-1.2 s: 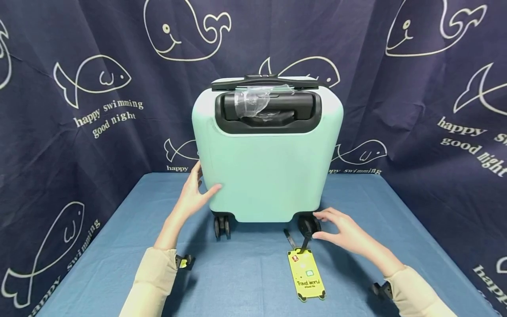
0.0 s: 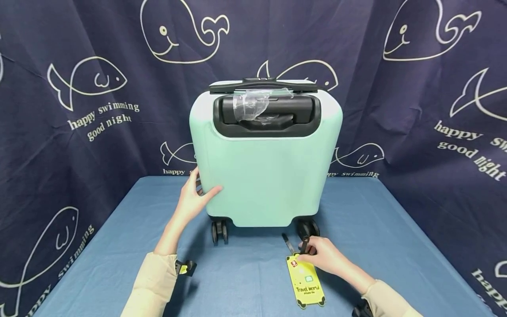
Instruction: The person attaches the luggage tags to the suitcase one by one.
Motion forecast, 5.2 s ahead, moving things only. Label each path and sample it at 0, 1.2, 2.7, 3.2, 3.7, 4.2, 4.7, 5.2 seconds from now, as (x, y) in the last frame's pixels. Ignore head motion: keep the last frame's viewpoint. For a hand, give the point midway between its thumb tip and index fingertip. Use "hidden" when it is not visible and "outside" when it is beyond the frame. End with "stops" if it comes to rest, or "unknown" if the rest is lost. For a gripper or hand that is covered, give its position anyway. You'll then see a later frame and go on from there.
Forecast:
yellow luggage tag with black strap: (305, 281) (305, 282) (310, 272) (315, 258) (320, 249) (322, 240) (325, 231) (326, 226)
right hand: (303, 255) (304, 258) (312, 249) (320, 238) (322, 226) (326, 217) (328, 208) (331, 200)

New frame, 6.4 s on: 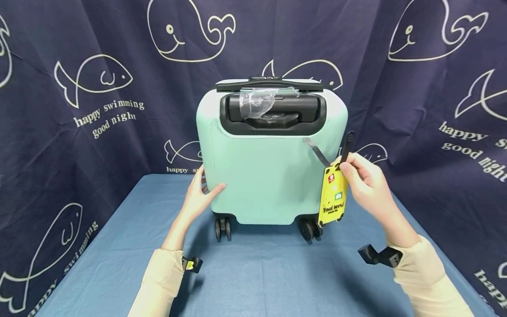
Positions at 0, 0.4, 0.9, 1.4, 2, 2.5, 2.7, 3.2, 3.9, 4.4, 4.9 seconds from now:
yellow luggage tag with black strap: (334, 194) (336, 177) (338, 164) (344, 137) (331, 109) (320, 105) (315, 107) (311, 109) (307, 107) (303, 101) (298, 102)
right hand: (344, 167) (346, 150) (348, 134) (352, 103) (335, 74) (318, 73) (311, 76) (303, 78) (296, 76) stops

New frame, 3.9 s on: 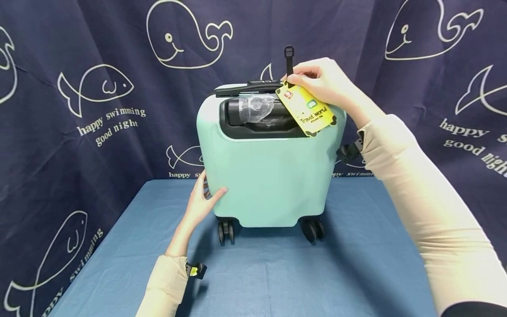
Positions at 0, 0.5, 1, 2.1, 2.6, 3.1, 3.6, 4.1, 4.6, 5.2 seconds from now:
yellow luggage tag with black strap: (305, 109) (301, 103) (296, 104) stops
left hand: (221, 176) (222, 177) (222, 177) (209, 161) (199, 130) (216, 103) (243, 87) (258, 84) (269, 86) (270, 85)

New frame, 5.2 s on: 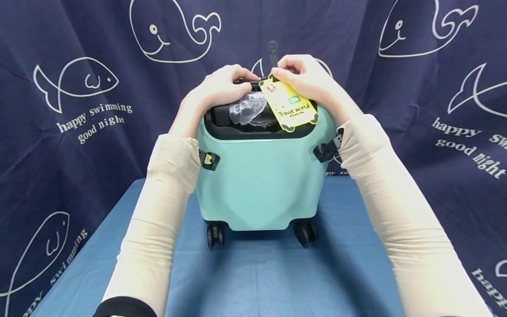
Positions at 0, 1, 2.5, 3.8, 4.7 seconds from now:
left hand: (258, 81) (247, 71) (260, 69) (254, 64) (261, 68)

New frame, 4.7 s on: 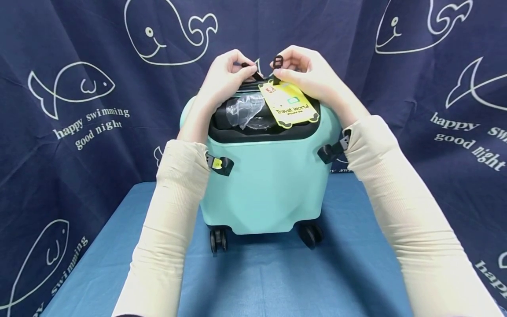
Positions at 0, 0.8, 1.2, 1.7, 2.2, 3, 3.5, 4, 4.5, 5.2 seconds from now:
left hand: (260, 67) (263, 74) (261, 74) (262, 74) (264, 73) (267, 74) (268, 74) (266, 74) (267, 62) (273, 66)
right hand: (279, 69) (281, 65) (283, 62) (282, 59) (279, 64) (277, 65) (278, 65) (276, 64) (274, 59) (273, 62)

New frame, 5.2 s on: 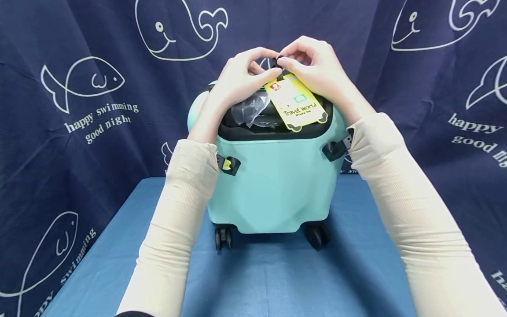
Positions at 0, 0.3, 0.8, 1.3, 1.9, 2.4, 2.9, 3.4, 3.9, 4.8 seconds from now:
yellow luggage tag with black strap: (295, 103) (293, 104) (289, 104) (288, 106) (287, 105) stops
left hand: (284, 62) (285, 65) (284, 70) (287, 69) (285, 72) (284, 72) (286, 71) (286, 73) (286, 73) (281, 74)

